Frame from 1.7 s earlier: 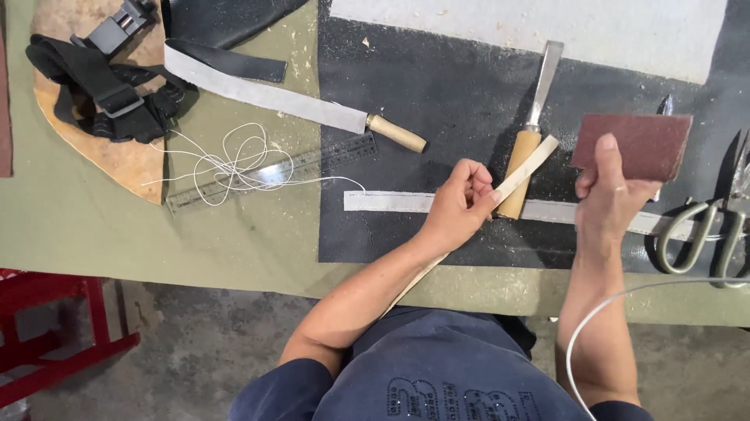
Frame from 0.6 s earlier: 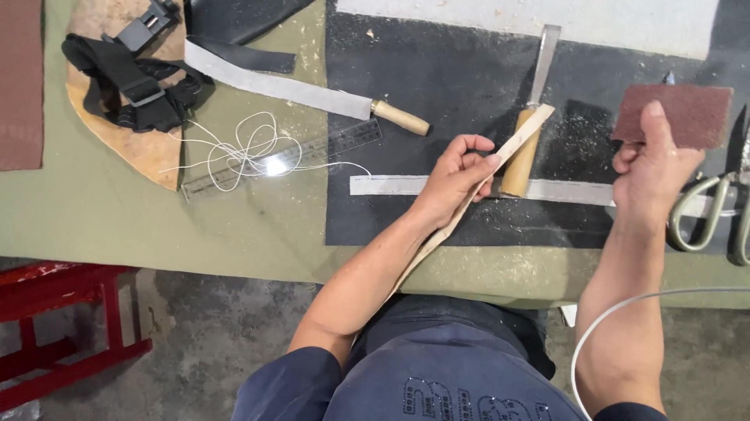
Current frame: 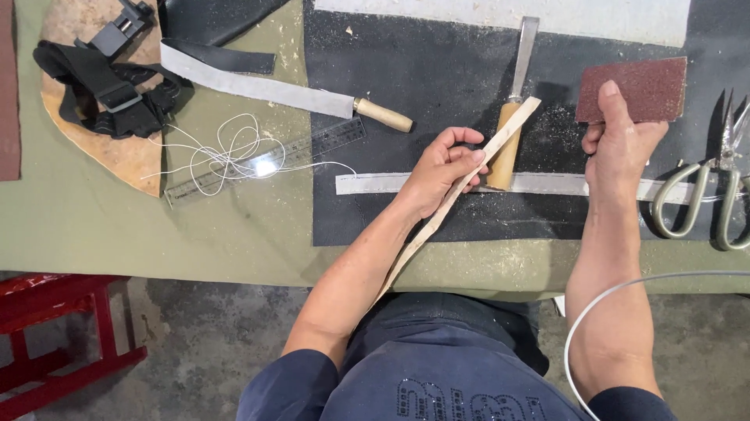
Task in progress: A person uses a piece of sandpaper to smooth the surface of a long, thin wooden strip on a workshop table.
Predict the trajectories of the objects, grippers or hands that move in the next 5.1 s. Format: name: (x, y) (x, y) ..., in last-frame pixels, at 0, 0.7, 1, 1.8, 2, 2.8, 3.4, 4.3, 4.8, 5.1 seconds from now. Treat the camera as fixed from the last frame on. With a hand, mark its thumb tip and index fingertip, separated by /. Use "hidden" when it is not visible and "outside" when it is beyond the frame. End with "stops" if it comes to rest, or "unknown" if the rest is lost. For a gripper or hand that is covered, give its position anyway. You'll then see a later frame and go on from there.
reddish-brown folded sandpaper: (632, 90) (627, 93) (618, 97) (606, 75) (548, 128) (573, 107) (546, 136) (556, 117) (577, 88) (583, 86)
long thin wooden strip: (445, 210) (447, 208) (449, 209) (448, 215) (451, 220) (468, 198) (463, 184) (475, 180) stops
left hand: (482, 155)/(481, 142) (483, 157)/(480, 144) (485, 160)/(482, 143) (483, 163)/(472, 147) (484, 167)/(474, 152) (478, 182)/(481, 194) (482, 156)/(479, 181) stops
right hand: (609, 85)/(633, 99) (601, 89)/(619, 89) (593, 91)/(603, 108) (574, 81)/(583, 89) (528, 120)/(541, 133) (546, 104)/(551, 100) (523, 132)/(530, 149) (529, 118)/(532, 135) (552, 82)/(544, 104) (556, 87)/(546, 101)

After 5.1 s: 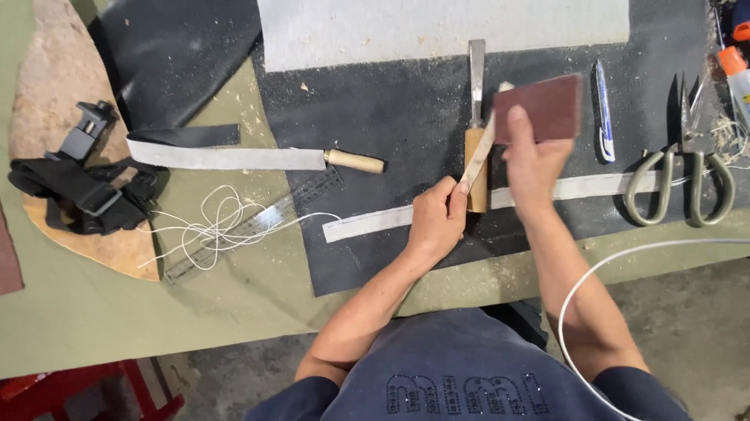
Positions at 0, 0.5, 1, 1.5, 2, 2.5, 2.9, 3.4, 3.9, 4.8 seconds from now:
reddish-brown folded sandpaper: (538, 110) (508, 140) (506, 156) (531, 124) (537, 122) (515, 163) (518, 127) (518, 168) (515, 135) (514, 143)
long thin wooden strip: (451, 210) (451, 211) (454, 201) (460, 190) (462, 193) (463, 187) stops
right hand: (513, 114)/(506, 127) (493, 133)/(496, 142) (487, 149)/(489, 160) (511, 129)/(509, 141) (510, 126)/(508, 136) (500, 150)/(498, 161) (494, 136)/(503, 127) (495, 155)/(511, 141) (491, 144)/(501, 135) (494, 148)/(502, 136)

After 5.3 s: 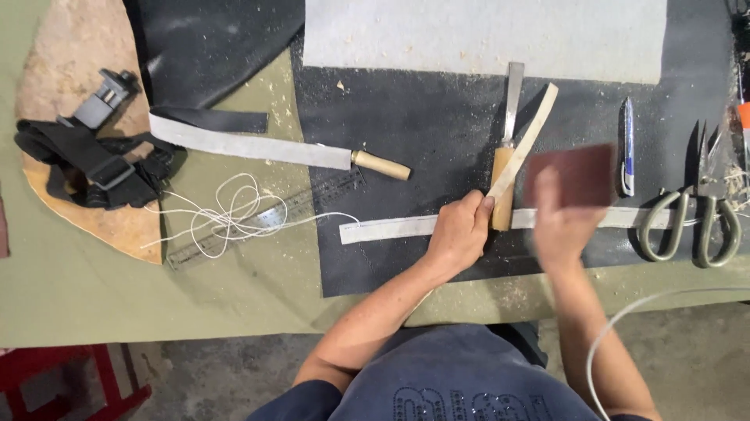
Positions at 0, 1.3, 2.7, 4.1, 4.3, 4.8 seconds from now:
reddish-brown folded sandpaper: (570, 178) (560, 194) (552, 168) (541, 183) (557, 170) (558, 168)
long thin wooden strip: (484, 208) (507, 191) (497, 201) (498, 195) (501, 201) (516, 176)
left hand: (487, 198)/(483, 220) (490, 208)/(493, 231) (487, 210)/(485, 235) (489, 212)/(487, 235) (479, 229)/(482, 247) (489, 208)/(489, 230)
right hand: (542, 169)/(549, 159) (533, 192)/(536, 196) (532, 166)/(537, 155) (516, 192)/(519, 191) (536, 179)/(536, 184) (539, 161)/(533, 177)

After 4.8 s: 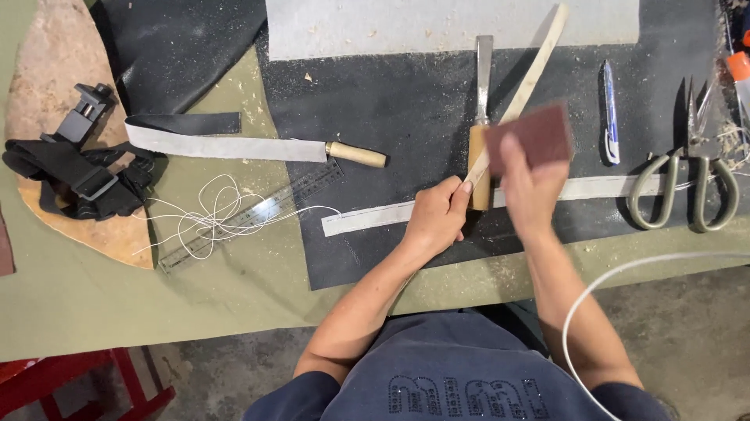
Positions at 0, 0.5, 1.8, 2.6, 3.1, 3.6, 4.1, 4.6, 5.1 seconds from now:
reddish-brown folded sandpaper: (529, 139) (571, 129) (514, 176) (502, 156) (579, 103) (508, 144) (540, 132) (536, 145) (522, 151)
long thin wooden strip: (489, 152) (490, 148) (491, 143) (497, 123) (497, 126) (502, 121) stops
right hand: (509, 134)/(504, 151) (545, 115)/(544, 122) (494, 165)/(497, 189) (491, 150)/(500, 137) (540, 110)/(561, 125) (485, 160)/(494, 166) (519, 145)/(522, 159) (508, 145)/(517, 145) (499, 150)/(504, 174)

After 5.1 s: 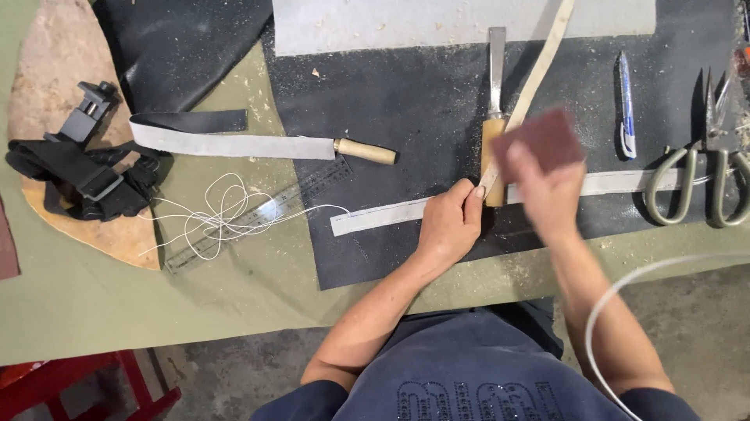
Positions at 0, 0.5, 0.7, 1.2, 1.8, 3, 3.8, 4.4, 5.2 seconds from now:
reddish-brown folded sandpaper: (537, 146) (599, 114) (534, 138) (561, 126) (537, 173) (517, 159) (582, 95) (566, 121) (567, 114)
long thin wooden strip: (519, 113) (518, 104) (521, 106) (516, 104) (539, 107) (519, 79) (523, 88) (531, 62) (526, 82)
right hand: (513, 146)/(518, 171) (557, 122)/(557, 146) (500, 142)/(505, 149) (528, 137)/(527, 150) (520, 164)/(526, 177) (500, 161)/(509, 165) (497, 136)/(512, 156) (539, 125)/(550, 123) (540, 125)/(551, 118)

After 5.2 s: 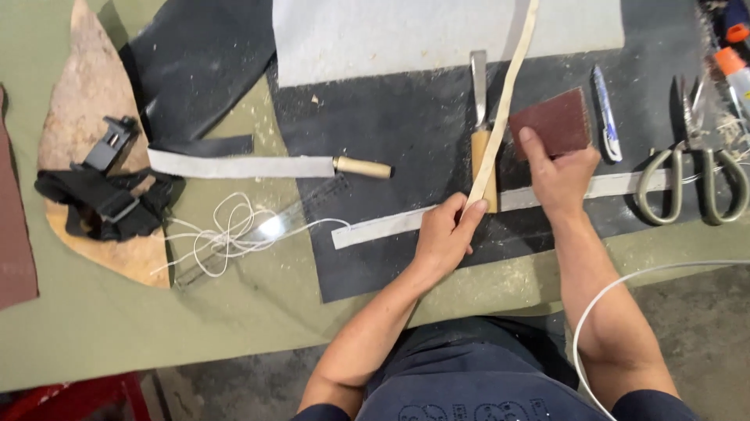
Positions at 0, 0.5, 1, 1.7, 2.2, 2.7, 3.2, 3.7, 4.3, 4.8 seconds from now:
reddish-brown folded sandpaper: (550, 125) (556, 124) (509, 143) (539, 117) (537, 117) (536, 117) (532, 118) (564, 111) (528, 130) (619, 35)
long thin wooden strip: (506, 96) (506, 104) (513, 80) (534, 71) (546, 67) (547, 66) (544, 68) (528, 83) (536, 85) (525, 128)
left hand: (481, 204)/(473, 226) (470, 217)/(469, 235) (466, 195)/(471, 216) (469, 196)/(471, 217) (472, 197)/(473, 218) (473, 198)/(473, 219) (473, 198)/(474, 219) (465, 194)/(472, 214) (464, 197)/(470, 216) (404, 247)/(405, 268)
right hand: (525, 136)/(535, 129) (532, 136)/(541, 132) (493, 148)/(497, 162) (518, 115)/(522, 125) (515, 123)/(518, 136) (513, 122)/(518, 136) (510, 128)/(516, 139) (540, 112)/(545, 118) (506, 137)/(520, 114) (589, 43)/(606, 28)

